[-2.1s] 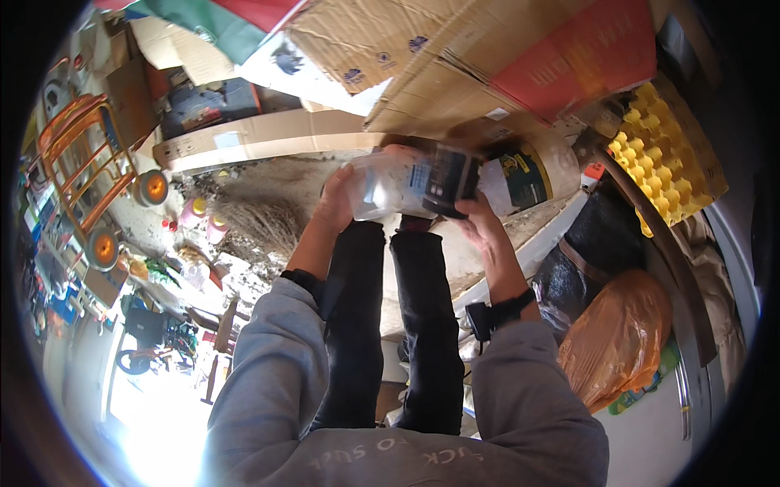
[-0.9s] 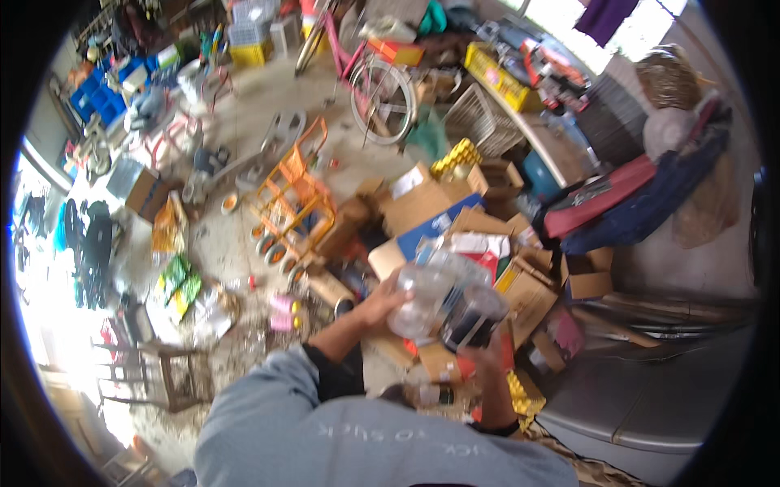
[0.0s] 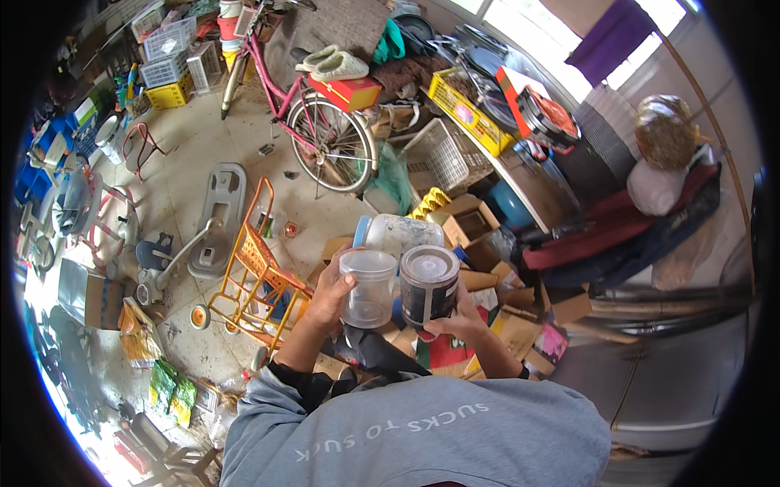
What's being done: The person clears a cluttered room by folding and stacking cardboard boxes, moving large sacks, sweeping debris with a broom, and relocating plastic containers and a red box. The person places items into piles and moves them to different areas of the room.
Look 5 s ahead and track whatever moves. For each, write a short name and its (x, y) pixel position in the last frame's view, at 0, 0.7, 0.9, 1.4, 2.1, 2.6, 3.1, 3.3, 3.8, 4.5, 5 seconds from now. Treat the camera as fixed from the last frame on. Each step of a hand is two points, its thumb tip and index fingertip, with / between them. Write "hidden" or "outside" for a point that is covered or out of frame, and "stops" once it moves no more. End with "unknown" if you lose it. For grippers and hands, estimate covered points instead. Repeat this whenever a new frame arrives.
clear plastic jar: (367, 287) (332, 107) (346, 69) outside outside outside outside outside outside hidden hidden
large plastic jar with blue lid: (400, 236) (359, 77) (374, 49) outside outside outside outside hidden hidden hidden hidden
black labelled can: (428, 286) (393, 97) (397, 63) (391, 1) outside outside outside outside hidden hidden hidden
left hand: (352, 277)/(362, 251) (317, 91)/(321, 96) (339, 55)/(346, 62) outside outside outside outside outside outside (343, 16)/(352, 17) (402, 66)/(413, 71)
right hand: (428, 327)/(436, 267) (393, 141)/(385, 113) (394, 102)/(396, 85) (384, 36)/(401, 21) (411, 16)/(429, 11) outside outside outside outside (338, 49)/(347, 42) (369, 129)/(384, 128)

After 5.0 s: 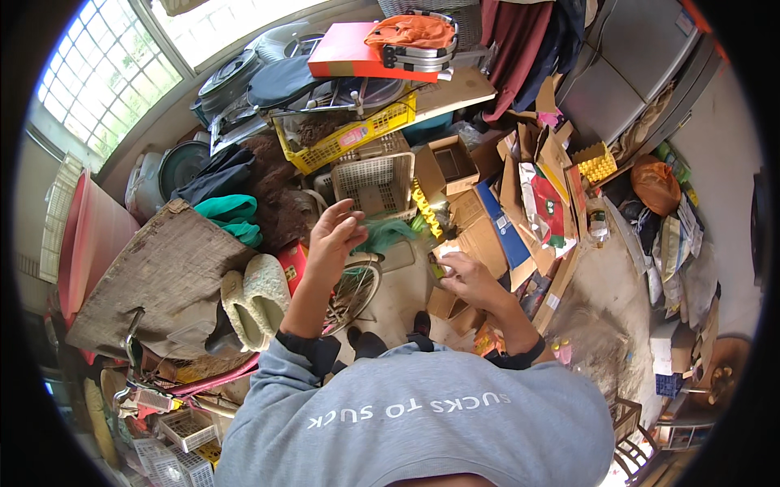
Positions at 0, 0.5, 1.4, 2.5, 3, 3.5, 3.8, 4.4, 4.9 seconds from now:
flat red box: (356, 51) (356, 51) (356, 52) (352, 68) (359, 94) (502, 127) (603, 222) (564, 396) (520, 385)
orange folding fabric basket: (412, 40) (412, 40) (439, 55) (502, 198) (492, 263) (505, 292) stops
left hand: (349, 219)/(349, 202) (403, 132)/(405, 126) (370, 64)/(377, 71) (310, 110)/(317, 98) (314, 132)/(325, 120) (449, 120)/(458, 123) (548, 210)/(551, 203) (546, 320)/(543, 316) (523, 246)/(519, 244)
right hand: (445, 283)/(441, 262) (495, 255)/(498, 238) (475, 69)/(465, 72) (545, 212)/(549, 203) (533, 257)/(532, 261) (542, 218)/(541, 216) (577, 291)/(574, 286) (543, 430)/(538, 428) (513, 408)/(504, 419)

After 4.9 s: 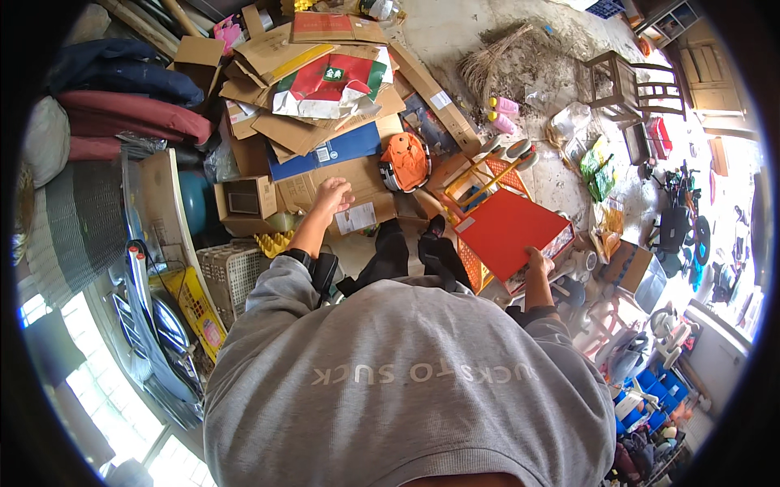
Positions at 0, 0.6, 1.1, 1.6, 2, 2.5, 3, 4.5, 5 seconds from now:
flat red box: (509, 231) (547, 216) (593, 127) (554, 136) (529, 119) (487, 101) (531, 93) (559, 17) outside
orange folding fabric basket: (405, 162) (405, 162) (405, 162) (410, 159) (392, 147) (302, 147) outside outside outside
left hand: (349, 185)/(346, 180) (352, 147)/(350, 146) (389, 168)/(381, 170) (400, 171)/(384, 168) (387, 172)/(372, 174) (308, 190)/(310, 188) (348, 31)/(349, 36) outside outside
right hand: (529, 247)/(535, 256) (558, 218)/(572, 225) (595, 124)/(615, 114) (575, 143)/(588, 130) (543, 120)/(557, 104) (505, 104)/(521, 89) (542, 99)/(563, 99) (542, 10)/(553, 18) outside

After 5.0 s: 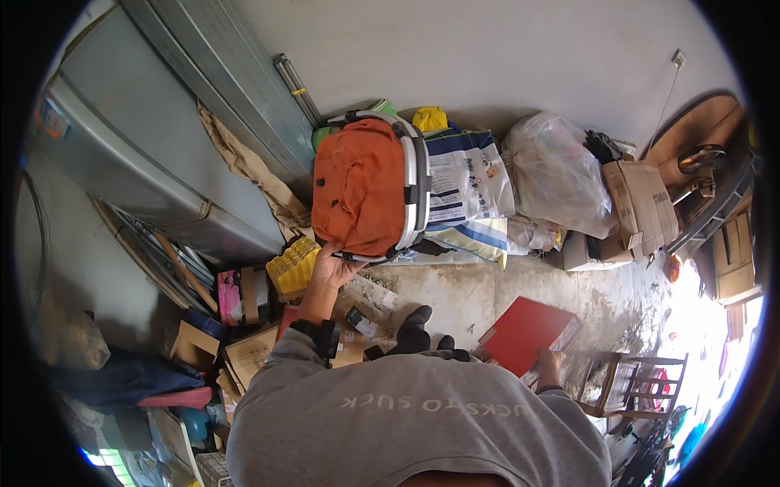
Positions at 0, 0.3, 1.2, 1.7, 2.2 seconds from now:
flat red box: (528, 335) (536, 329) (654, 342) (708, 317) (716, 314)
orange folding fabric basket: (368, 187) (458, 167) (666, 243) (695, 237) (707, 229)
left hand: (343, 242)/(359, 223) (408, 205)/(411, 188) (651, 237)/(652, 235) (687, 233)/(686, 236) (705, 231)/(701, 232)
right hand: (538, 351)/(554, 354) (547, 353)/(549, 358) (648, 374)/(645, 373) (705, 350)/(702, 347) (716, 335)/(713, 335)

